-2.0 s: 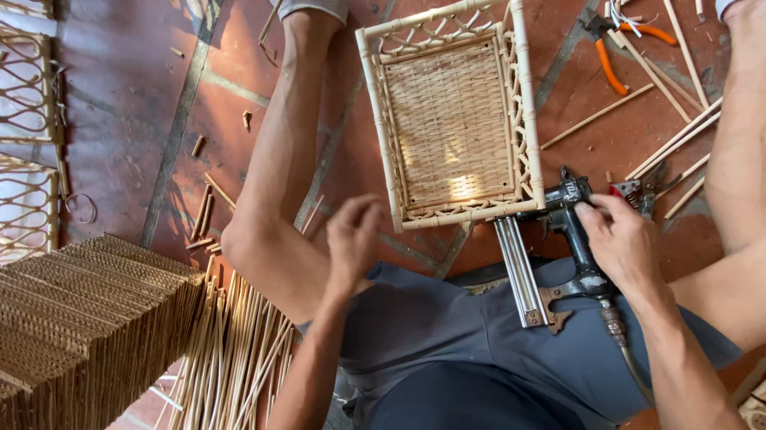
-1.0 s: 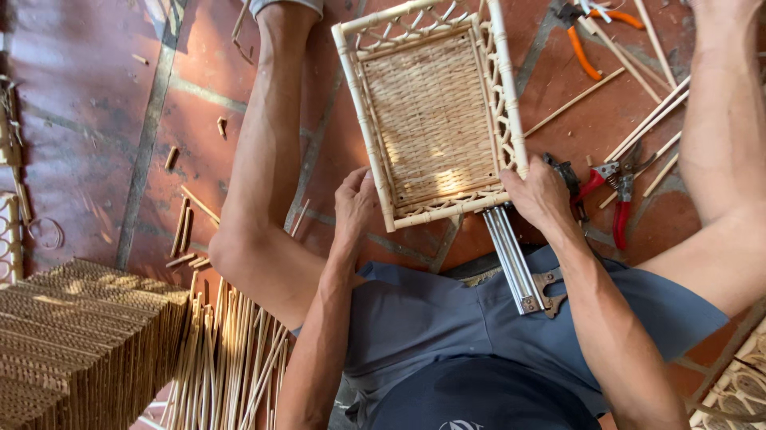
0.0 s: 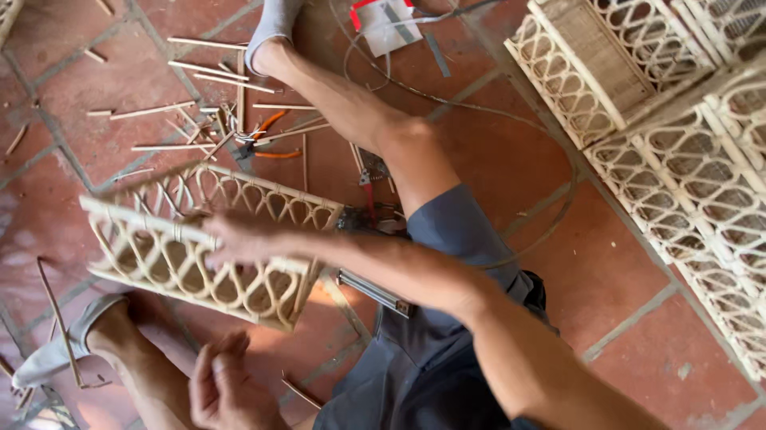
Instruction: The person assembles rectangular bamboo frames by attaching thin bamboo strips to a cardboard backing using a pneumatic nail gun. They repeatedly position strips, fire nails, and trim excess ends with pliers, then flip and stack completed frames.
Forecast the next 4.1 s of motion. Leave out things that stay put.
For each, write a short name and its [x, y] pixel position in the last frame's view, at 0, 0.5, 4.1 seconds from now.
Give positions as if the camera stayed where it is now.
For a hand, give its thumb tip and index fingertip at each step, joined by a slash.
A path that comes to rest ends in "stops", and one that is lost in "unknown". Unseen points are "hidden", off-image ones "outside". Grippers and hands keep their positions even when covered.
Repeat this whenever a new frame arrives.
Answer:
left hand: [222, 356]/[213, 342] [256, 340]/[252, 333] outside

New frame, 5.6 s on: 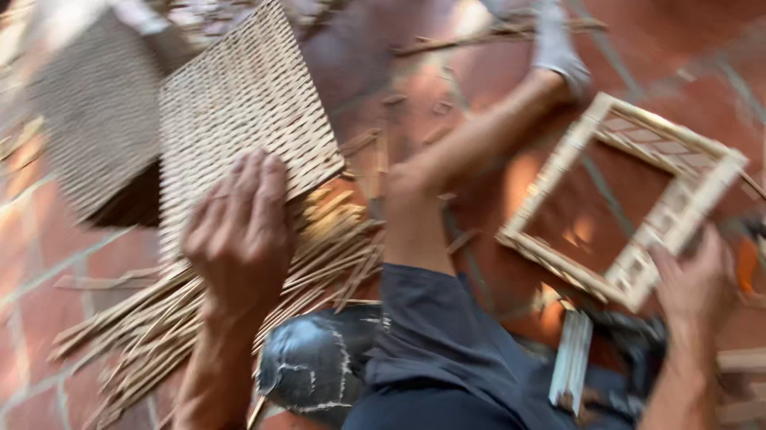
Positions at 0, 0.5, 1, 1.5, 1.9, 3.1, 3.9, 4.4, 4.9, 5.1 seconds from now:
rectangular bamboo lattice frame: [622, 201] [625, 205] [614, 217] [613, 218] [611, 213] [601, 223] [611, 218] [611, 218] [591, 227] [592, 226]
brown backing board with woven face: [245, 129] [726, 222] [621, 214] [613, 218] [611, 213] [604, 221] [607, 220] [603, 222] [595, 227] [594, 226]
left hand: [277, 179]/[272, 163] [648, 95]/[625, 95] [548, 188]/[543, 175] [547, 205]/[542, 179] [539, 221]/[542, 187] [526, 231]/[533, 202] [613, 199]/[621, 170] [620, 214]/[634, 197] [631, 217]/[643, 199] [626, 221]/[643, 195]
right hand: [648, 248]/[695, 234] [747, 279]/[754, 273] [661, 246]/[681, 232] [651, 253]/[683, 239] [665, 275]/[674, 259] [603, 193]/[646, 164] [607, 217]/[614, 201] [701, 241]/[700, 237] [643, 244]/[644, 229] [649, 241]/[654, 237]

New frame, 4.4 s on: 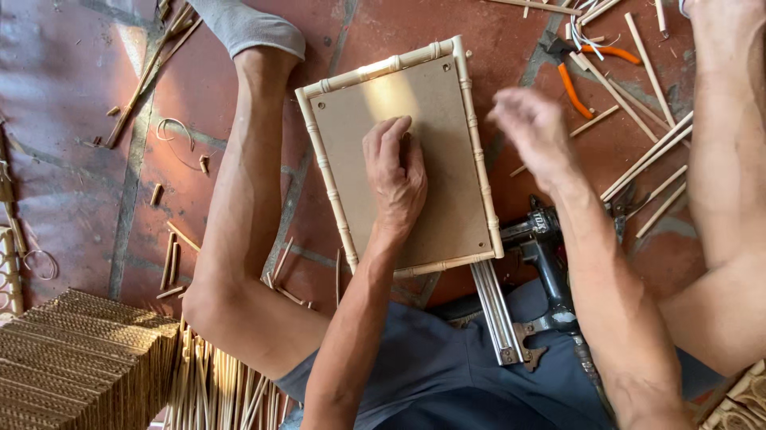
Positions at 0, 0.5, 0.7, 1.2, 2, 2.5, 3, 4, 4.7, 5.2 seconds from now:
short bamboo strip: hidden hidden hidden hidden hidden hidden hidden outside [375, 59] [388, 64]
left hand: [410, 140]/[404, 120] [424, 132]/[417, 109] [427, 135]/[417, 101] [380, 148]/[385, 144] [356, 162]/[361, 162] [347, 153]/[345, 153] [376, 129]/[374, 121] [410, 111]/[372, 79] [417, 97]/[377, 56] [414, 99]/[378, 56]
right hand: [496, 105]/[496, 96] [461, 136]/[457, 113] [463, 131]/[466, 119] [380, 58]/[397, 93] [283, 84]/[315, 112] [378, 199]/[385, 220] [353, 251]/[362, 258] outside [422, 48]/[425, 42] [452, 45]/[456, 23]

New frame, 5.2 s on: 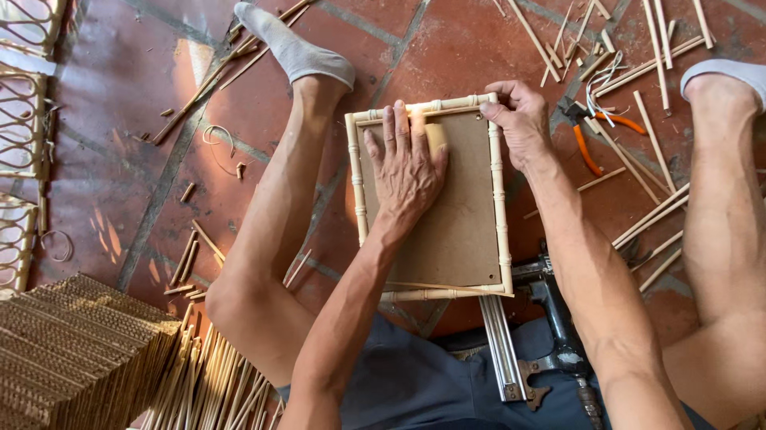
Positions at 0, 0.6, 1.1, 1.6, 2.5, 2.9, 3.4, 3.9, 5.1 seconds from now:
black pneumatic nail gun: [548, 317] [548, 317] [553, 314] [657, 248] [535, 155] [522, 167] [482, 161] [433, 161] [579, 281]
left hand: [443, 147]/[417, 107] [452, 142]/[442, 102] [455, 139]/[458, 101] [457, 137]/[459, 102] [458, 137]/[456, 100] [444, 139]/[441, 98] [400, 133]/[367, 87] [350, 124]/[341, 95] [362, 108]/[368, 102]
right hand: [481, 106]/[486, 88] [535, 139]/[540, 126] [557, 289]/[548, 292] [638, 260]/[640, 247] [537, 156]/[532, 140] [525, 168]/[520, 149] [486, 165]/[478, 147] [453, 164]/[443, 147] [580, 301]/[589, 265]

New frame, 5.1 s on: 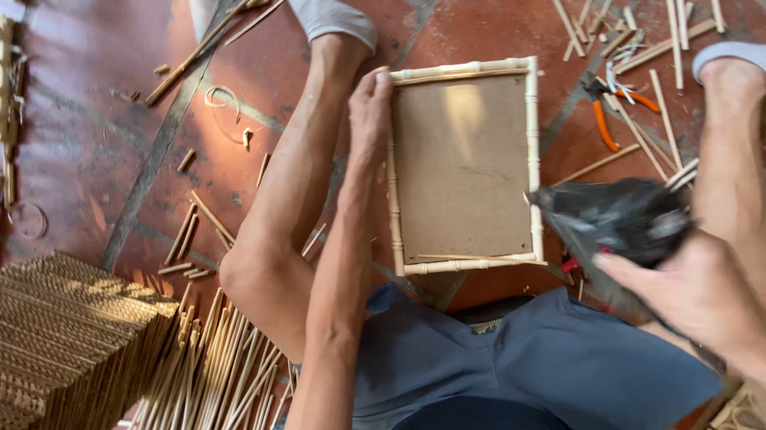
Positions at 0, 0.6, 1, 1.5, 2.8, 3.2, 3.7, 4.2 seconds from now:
rectangular bamboo lattice frame: [464, 165] [466, 189] [466, 199] [454, 207] [430, 188] stops
brown backing board with woven face: [464, 167] [466, 189] [466, 199] [454, 207] [431, 189] stops
black pneumatic nail gun: [628, 239] [584, 299] [574, 295] [566, 284] stops
short bamboo strip: [461, 76] [420, 263] [424, 277] [414, 283] [442, 274] stops
short bamboo strip: [592, 166] [592, 166] [592, 166] [592, 166] [439, 112] [419, 92] [425, 105] [428, 106]
left hand: [384, 72]/[388, 67] [468, 309]/[468, 304] [437, 141]/[406, 108] [397, 102]/[384, 84] [366, 169]/[340, 149] [430, 106]/[430, 82] [429, 107]/[432, 99] [436, 126]/[440, 102]
right hand: [610, 265]/[619, 230] [564, 274]/[554, 276] [546, 270]/[543, 281] [607, 227]/[611, 237] [482, 121]/[486, 115] [441, 94]/[440, 93] [502, 89]/[501, 77] [434, 131]/[439, 150]

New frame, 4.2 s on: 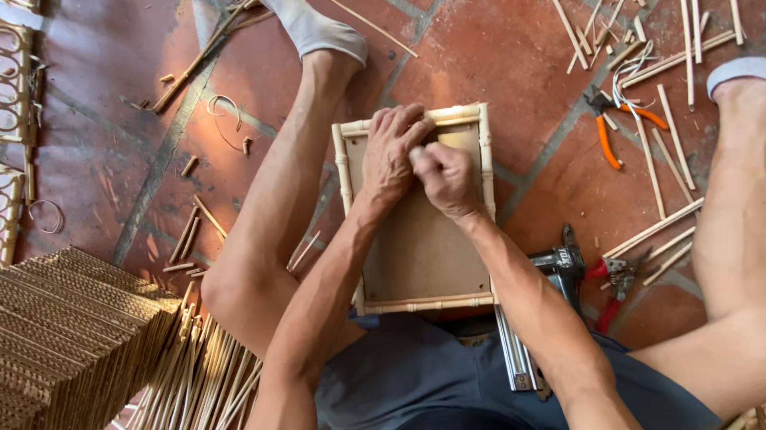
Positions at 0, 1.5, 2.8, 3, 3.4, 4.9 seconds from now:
black pneumatic nail gun: [554, 305] [542, 180] [475, 180] [471, 180] [442, 180] [623, 350]
left hand: [427, 144]/[431, 121] [438, 131]/[454, 115] [393, 112]/[381, 75] [388, 115]/[369, 77] [363, 102]/[346, 68] [355, 187]/[357, 181]
right hand: [421, 153]/[427, 171] [539, 180]/[526, 161] [480, 184]/[467, 162] [471, 184]/[459, 161] [451, 185]/[435, 163] [620, 324]/[613, 316]

